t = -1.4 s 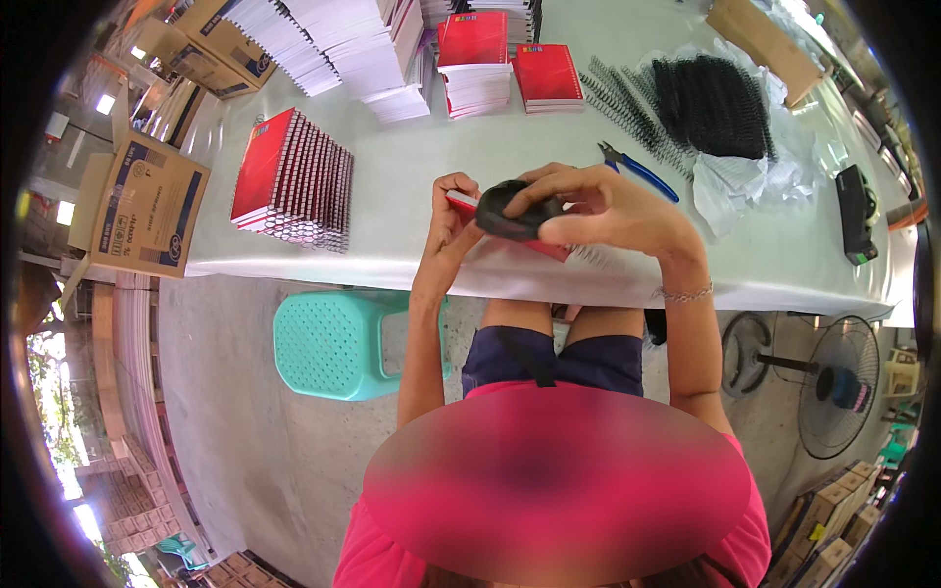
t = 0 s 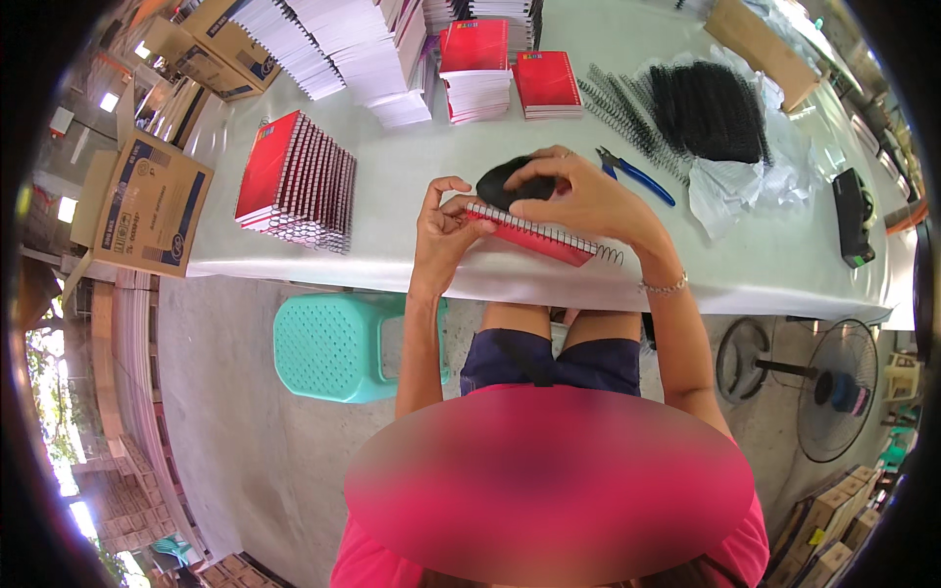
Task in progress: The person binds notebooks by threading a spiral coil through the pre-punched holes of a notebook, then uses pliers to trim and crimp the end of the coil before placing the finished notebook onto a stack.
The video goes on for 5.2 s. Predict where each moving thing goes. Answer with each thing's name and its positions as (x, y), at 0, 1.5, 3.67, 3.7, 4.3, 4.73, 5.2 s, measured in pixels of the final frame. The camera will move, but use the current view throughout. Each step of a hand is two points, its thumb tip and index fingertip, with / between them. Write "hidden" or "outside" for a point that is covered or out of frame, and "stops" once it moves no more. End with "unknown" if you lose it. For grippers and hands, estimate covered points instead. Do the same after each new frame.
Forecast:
black curved rubber pad: (512, 182) (511, 162) stops
blue-handled pliers: (629, 171) (500, 257) (630, 183) stops
red notebook: (523, 237) (531, 208) (264, 164) stops
red notebook: (547, 79) (547, 79) (547, 79) (543, 79) (572, 99) (503, 204) (493, 214)
black spiral coil: (540, 231) (535, 188) (244, 162) (244, 162) hidden hidden hidden
left hand: (492, 224)/(465, 186) (479, 222)/(487, 198) (226, 201)/(208, 209) (228, 203)/(209, 210) (460, 153)/(462, 119) (473, 204)/(486, 193) (494, 228)/(491, 209)
right hand: (516, 210)/(511, 187) (499, 273)/(494, 229) (571, 87)/(591, 86) (569, 89)/(589, 90) (631, 115)/(630, 97) (771, 115)/(771, 111) (762, 150)/(757, 146)

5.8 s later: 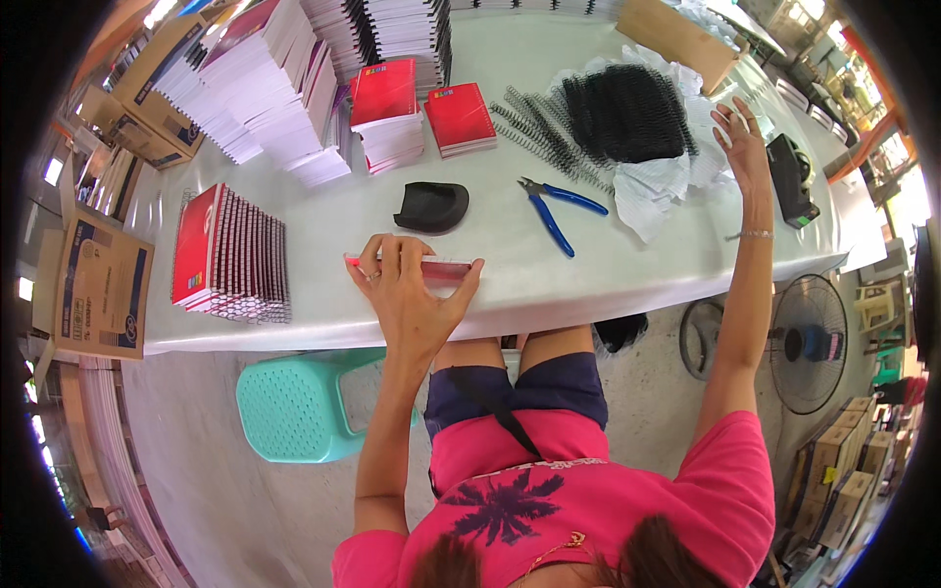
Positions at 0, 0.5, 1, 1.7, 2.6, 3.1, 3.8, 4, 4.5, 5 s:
black curved rubber pad: (432, 206) (432, 206) (432, 206) (432, 206) (432, 206) (432, 205) (488, 246) (480, 243) (474, 254) (489, 226)
red notebook: (415, 269) (416, 268) (417, 265) (417, 263) (425, 246) (406, 264) (409, 270) (405, 267) (427, 276) (431, 267)
black spiral coil: hidden (650, 155) (533, 199) (498, 246) (523, 220) (506, 256) (493, 290) (489, 289) (518, 290) (524, 279)
left hand: (474, 267)/(429, 257) (478, 266)/(435, 253) (475, 260)/(437, 246) (477, 260)/(438, 243) (445, 245)/(411, 223) (417, 261)/(377, 244) (420, 270)/(373, 244) (413, 269)/(368, 241) (430, 277)/(392, 248) (443, 270)/(397, 241)
right hand: (730, 113)/(729, 101) (666, 125)/(647, 106) (544, 207)/(522, 182) (498, 244)/(494, 238) (477, 232)/(478, 223) (448, 218)/(442, 202) (507, 270)/(484, 258) (492, 282)/(479, 263) (491, 261)/(489, 255) (516, 257)/(502, 233)

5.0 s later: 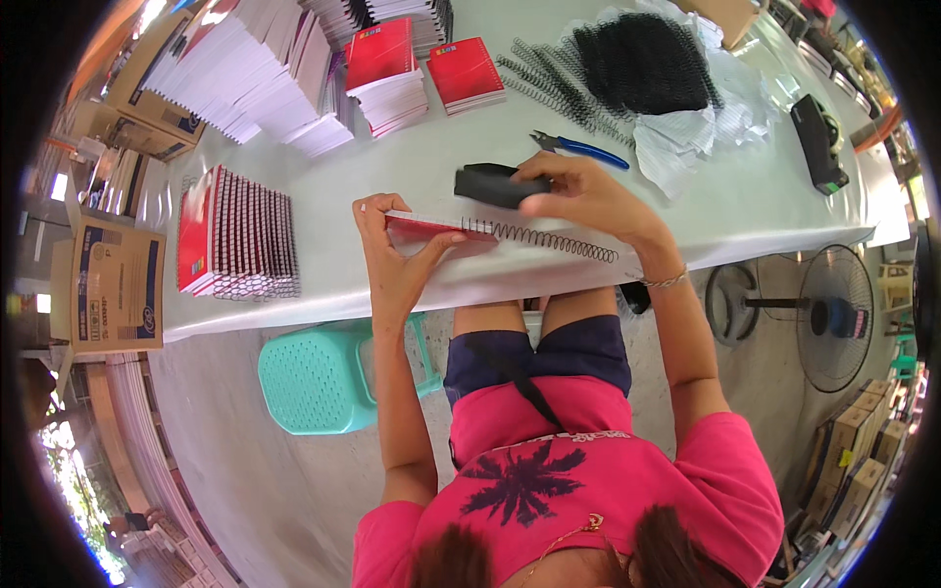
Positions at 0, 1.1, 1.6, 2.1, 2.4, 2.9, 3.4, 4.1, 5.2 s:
black curved rubber pad: (497, 185) (495, 213) (498, 211) (484, 192) (482, 200) (462, 197) (462, 185) stops
blue-handled pliers: (570, 151) (570, 151) (570, 151) (570, 151) (570, 151) (570, 151) (570, 151) (597, 108) (454, 292)
black spiral coil: (538, 240) (532, 249) (517, 246) (497, 236) (481, 236) (466, 229) (461, 193) (467, 195) (461, 181)
left hand: (453, 234)/(401, 206) (473, 240)/(416, 202) (469, 244)/(398, 183) (470, 242)/(400, 179) (470, 245)/(403, 180) (470, 245)/(407, 179) (443, 213)/(401, 183) (415, 211)/(410, 198) (423, 240)/(419, 210)
right hand: (527, 216)/(512, 191) (526, 197)/(520, 221) (517, 195)/(517, 215) (497, 194)/(514, 206) (501, 194)/(513, 210) (485, 195)/(492, 211) (501, 163)/(507, 138) (597, 130)/(607, 104) (456, 267)/(446, 283)

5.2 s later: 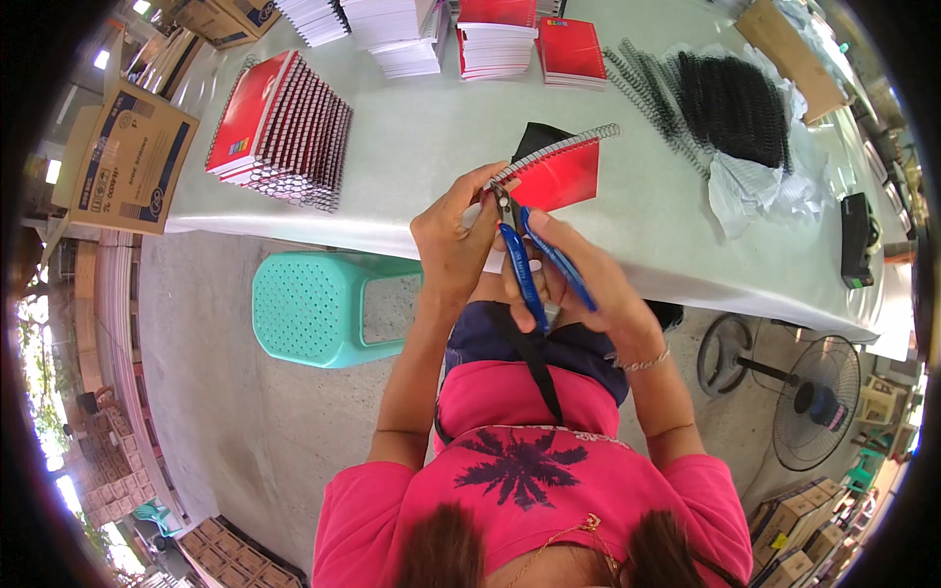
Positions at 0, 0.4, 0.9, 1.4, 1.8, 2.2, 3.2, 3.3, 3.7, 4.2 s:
blue-handled pliers: (529, 253) (641, 161) (640, 150) (636, 148) (641, 143) (656, 154) stops
red notebook: (547, 175) (462, 143) (200, 81) (248, 116) (260, 116) (247, 110) stops
red notebook: (570, 49) (570, 49) (570, 49) (570, 49) (570, 49) (570, 49) (581, 138) (558, 147) (511, 189) (524, 192)
black spiral coil: (548, 150) (468, 99) (214, 54) (276, 107) (288, 100) hidden hidden hidden hidden hidden
left hand: (490, 194)/(498, 163) (406, 144)/(397, 107) (170, 28)/(200, 7) (294, 38)/(312, 53) (302, 40)/(322, 54) (300, 33)/(328, 27) (564, 137)/(579, 120) (539, 145)/(552, 130) (504, 188)/(517, 169) (587, 221)/(544, 185)
right hand: (529, 230)/(505, 244) (628, 168)/(632, 153) (629, 157)/(646, 131) (633, 158)/(648, 133) (636, 154)/(648, 133) (601, 61)/(616, 68) (666, 139)/(668, 122) (736, 109)/(736, 103) (765, 137)/(766, 133) (784, 136)/(784, 143)

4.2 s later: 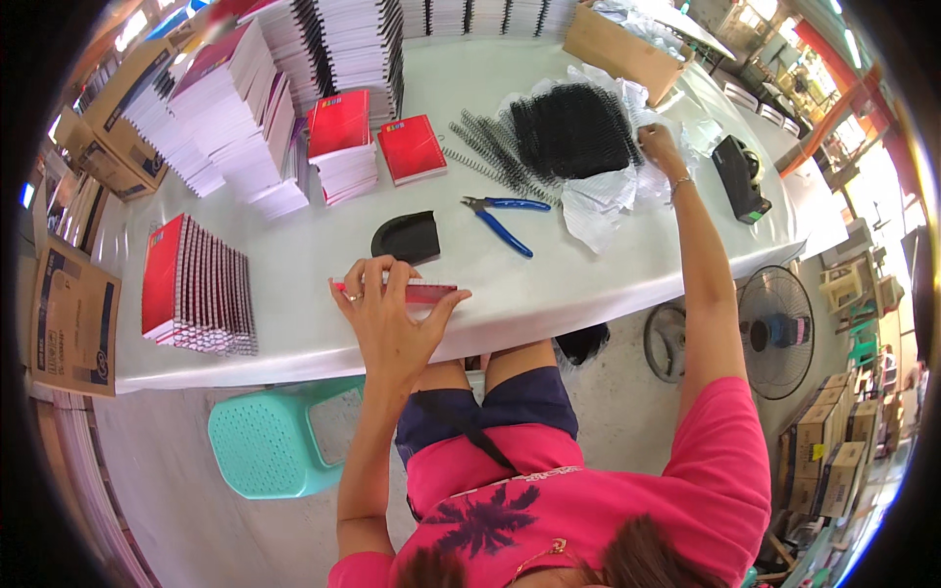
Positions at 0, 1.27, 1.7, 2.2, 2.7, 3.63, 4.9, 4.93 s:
black curved rubber pad: (406, 238) (406, 238) (406, 238) (406, 238) (406, 238) (432, 253) (440, 318) (437, 304)
red notebook: (397, 293) (403, 292) (402, 291) (399, 285) (404, 283) (368, 307) (388, 303) (389, 304)
black spiral coil: hidden (488, 263) (493, 269) (499, 259) (497, 260) (468, 299) (462, 329) (471, 333)
left hand: (459, 296)/(412, 281) (451, 288)/(416, 276) (453, 287)/(416, 272) (431, 276)/(409, 261) (409, 281)/(376, 265) (364, 308)/(330, 294) (396, 311)/(351, 282) (397, 312)/(353, 283)
right hand: (631, 127)/(634, 133) (480, 274)/(479, 259) (482, 271)/(479, 266) (464, 263)/(465, 254) (462, 261)/(460, 259) (455, 291)/(444, 250) (470, 342)/(438, 303) (460, 329)/(438, 289)

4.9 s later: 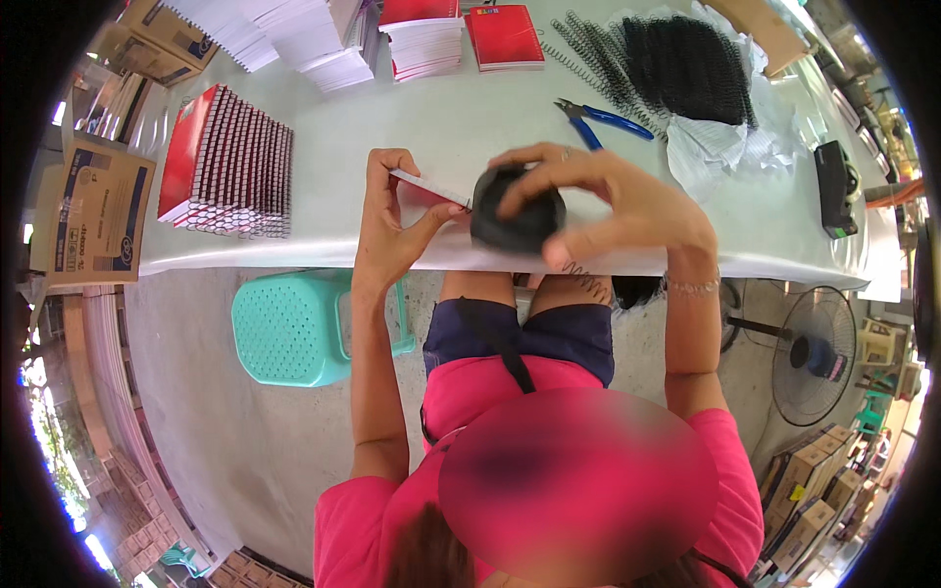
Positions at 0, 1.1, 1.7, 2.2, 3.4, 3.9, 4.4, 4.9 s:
black curved rubber pad: (516, 210) (486, 210) (507, 137) (494, 135) stops
blue-handled pliers: (594, 125) (594, 125) (594, 125) (611, 102) (439, 228) (434, 229) (462, 251) (607, 128)
red notebook: (453, 198) (459, 203) (486, 195) (480, 176) (483, 178) (486, 176) (497, 175) (172, 121)
black spiral coil: (541, 251) (509, 233) (504, 188) (492, 153) (493, 159) (494, 156) (499, 149) (124, 130)
left hand: (461, 208)/(415, 167) (473, 218)/(421, 160) (478, 197)/(418, 141) (433, 172)/(426, 155) (422, 186)/(426, 153) (418, 193)/(430, 161) (423, 200)/(436, 164) (129, 171)/(116, 167)
right hand: (537, 248)/(518, 192) (529, 267)/(492, 216) (512, 154)/(515, 98) (595, 120)/(615, 83) (450, 251)/(449, 189) (443, 256)/(444, 194) (477, 227)/(462, 239) (605, 141)/(608, 110)

